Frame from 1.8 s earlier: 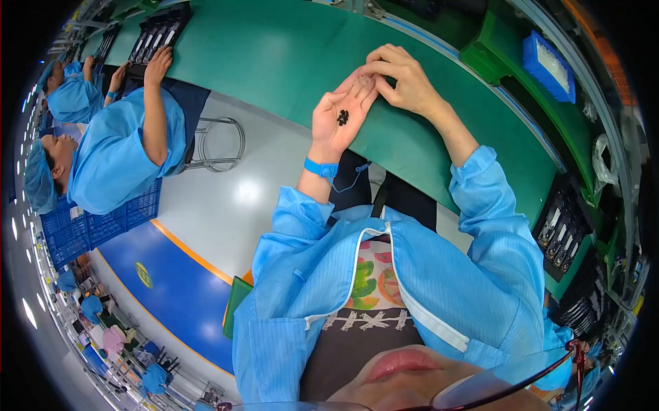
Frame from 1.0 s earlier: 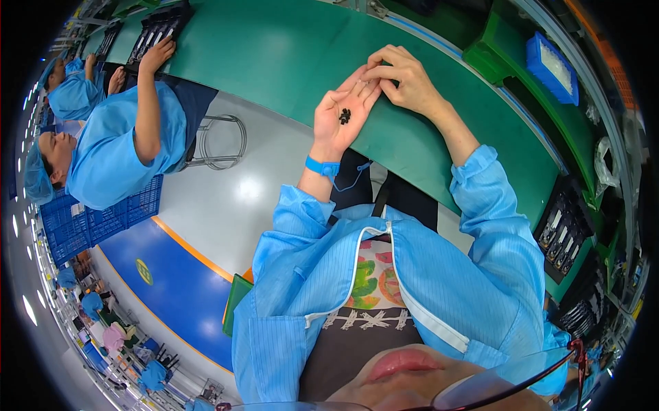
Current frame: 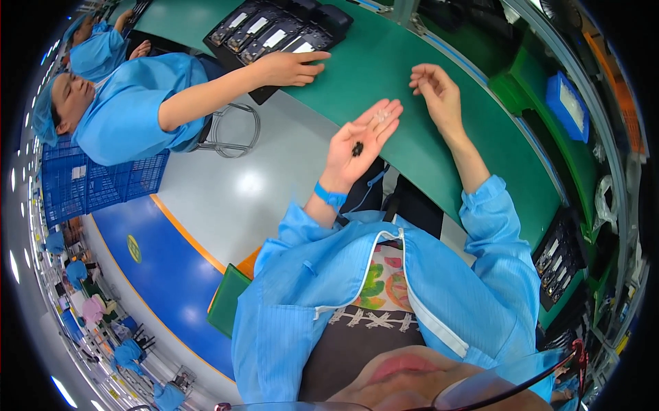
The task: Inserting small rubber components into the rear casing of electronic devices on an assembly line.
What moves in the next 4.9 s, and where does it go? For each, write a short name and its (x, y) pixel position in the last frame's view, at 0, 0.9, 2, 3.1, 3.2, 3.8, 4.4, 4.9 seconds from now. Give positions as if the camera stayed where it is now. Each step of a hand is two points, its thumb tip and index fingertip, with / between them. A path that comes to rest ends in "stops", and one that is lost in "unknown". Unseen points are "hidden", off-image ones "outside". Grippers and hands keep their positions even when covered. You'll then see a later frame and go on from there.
bunch of small black rubber parts: (357, 149) (271, 202) (414, 208) (424, 209) (424, 208) (426, 200) (423, 196) (420, 197)
bunch of small clear rubber parts: (382, 115) (272, 164) (453, 195) (455, 197) (455, 196) (457, 189) stops
black tray with four device casings: (273, 37) (279, 37) (456, 144) stops
left hand: (364, 127)/(387, 102) (274, 183)/(271, 144) (440, 187)/(461, 185) (447, 191)/(467, 183) (448, 191)/(468, 183) (450, 183)/(469, 177) (446, 176)/(468, 174) (442, 172)/(464, 173)
right hand: (421, 81)/(412, 70) (283, 75)/(280, 81) (469, 196)/(471, 189) (466, 201)/(469, 194) (466, 201)/(469, 194) (507, 157)/(511, 157) (510, 167)/(510, 158) (470, 186)/(472, 176)

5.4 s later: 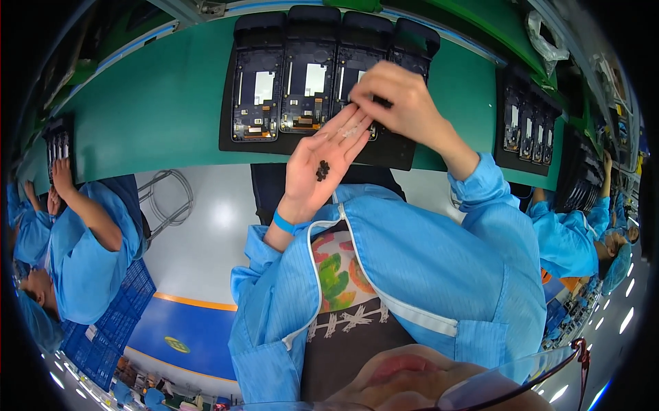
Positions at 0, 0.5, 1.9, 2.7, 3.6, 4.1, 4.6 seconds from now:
bunch of small black rubber parts: (322, 171) hidden (308, 175) hidden (281, 173) (270, 176) (266, 177)
bunch of small clear rubber parts: (349, 132) hidden hidden hidden (299, 129) (285, 131) (279, 131)
right hand: (360, 99)/(364, 93) (357, 54)/(359, 53) (336, 142)/(326, 132) (337, 120)/(330, 110) (311, 48)/(312, 45) (314, 47)/(316, 46) (302, 71)/(297, 66)

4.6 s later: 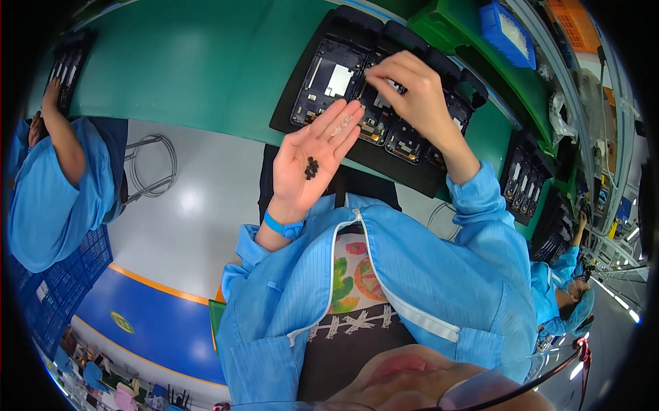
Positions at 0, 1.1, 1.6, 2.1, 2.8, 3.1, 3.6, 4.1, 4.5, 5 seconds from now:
bunch of small black rubber parts: (311, 169) (321, 174) (319, 172) (296, 172) (281, 173) (274, 177) (228, 186) (238, 185) (242, 187) (247, 190)
bunch of small clear rubber parts: (340, 127) (354, 138) (351, 136) (324, 132) (301, 135) (293, 141) (233, 149) hidden hidden hidden
black tray with four device casings: (385, 102) (385, 102) (385, 102) (385, 102) (385, 102) (385, 102) (388, 93) (373, 80) (362, 75) (385, 94)
left hand: (307, 123)/(345, 102) (327, 135)/(357, 116) (323, 132)/(354, 114) (295, 134)/(327, 107) (277, 136)/(308, 109) (270, 143)/(296, 112) (219, 157)/(228, 121) (232, 153)/(238, 122) unknown
right hand: (378, 80)/(376, 74) (368, 123)/(370, 116) (368, 127)/(366, 117) (347, 50)/(349, 47) (344, 52)/(339, 44) (335, 65)/(330, 48) (263, 118)/(265, 85) (242, 129)/(248, 105) (238, 106)/(243, 87) (270, 99)/(282, 79)

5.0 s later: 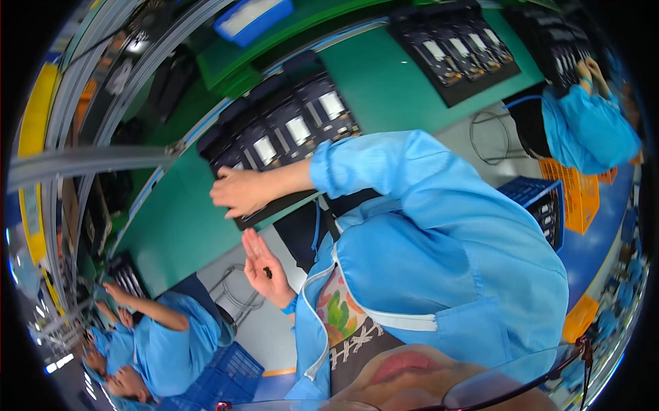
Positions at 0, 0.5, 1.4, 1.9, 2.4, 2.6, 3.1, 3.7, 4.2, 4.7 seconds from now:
bunch of small black rubber parts: (268, 272) (274, 264) (311, 211) (326, 210) (330, 201) (330, 211) (334, 214) (334, 215) (339, 220) (340, 221)
bunch of small clear rubber parts: hidden (264, 237) (316, 173) (335, 171) hidden hidden hidden hidden (353, 185) (353, 187)
black tray with four device casings: (282, 140) (344, 108) (364, 98) stops
left hand: (249, 260)/(243, 236) (252, 252)/(249, 227) (290, 180)/(312, 153) (306, 177)/(330, 152) (293, 171)/(336, 142) (298, 173)/(342, 148) (305, 171)/(349, 151) (309, 177)/(349, 157) (324, 183)/(354, 167) (324, 185)/(354, 169)
right hand: (229, 218)/(226, 202) (290, 180)/(282, 165) (348, 146)/(345, 140) (345, 159)/(338, 157) (342, 192)/(332, 187) (340, 203)/(333, 198) (339, 205)/(342, 200) (340, 208)/(342, 202) (349, 163)/(349, 159) (342, 174)/(343, 170)

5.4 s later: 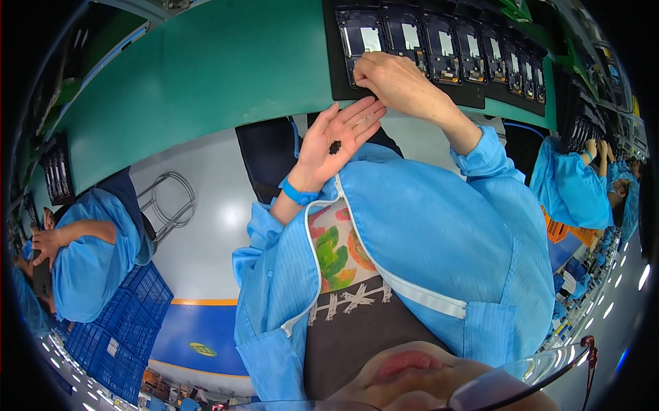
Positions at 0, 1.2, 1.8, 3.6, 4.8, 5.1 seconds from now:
bunch of small black rubber parts: (335, 147) (356, 140) (371, 138) (370, 135) stops
bunch of small clear rubber parts: (364, 117) hidden hidden (405, 113) hidden hidden
left hand: (337, 102)/(374, 100) (357, 83)/(402, 96) (386, 89)/(418, 106) (370, 84)/(411, 98) (360, 79)/(408, 92) (364, 79)/(412, 89)
right hand: (362, 79)/(367, 77) (370, 144)/(373, 136) (380, 135)/(384, 131) (403, 90)/(407, 88) (385, 123)/(384, 115) (385, 130)/(384, 123)

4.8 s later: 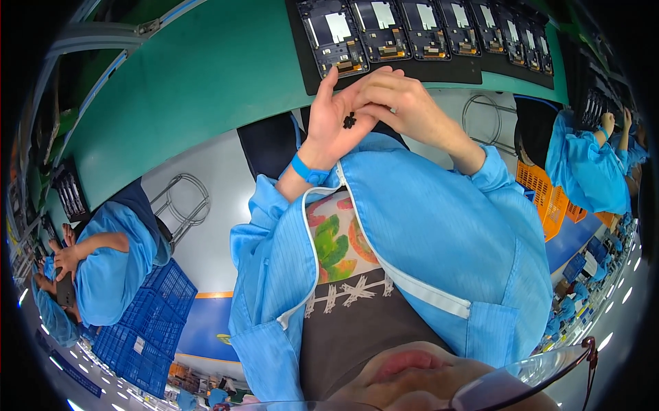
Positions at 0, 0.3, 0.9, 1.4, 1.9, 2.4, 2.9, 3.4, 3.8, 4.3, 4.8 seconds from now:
bunch of small black rubber parts: (349, 121) (351, 121) (351, 120) (353, 120) (357, 118) (357, 119) (357, 119) (356, 120) (359, 114) stops
right hand: (365, 110)/(363, 103) (366, 118)/(365, 111) (376, 113)/(374, 107) (375, 109)/(373, 103) (405, 79)/(408, 74) (423, 54)/(426, 51) (420, 56)/(423, 52) (419, 55)/(425, 52) (391, 95)/(389, 88) (383, 106)/(377, 99) (382, 104)/(379, 99)

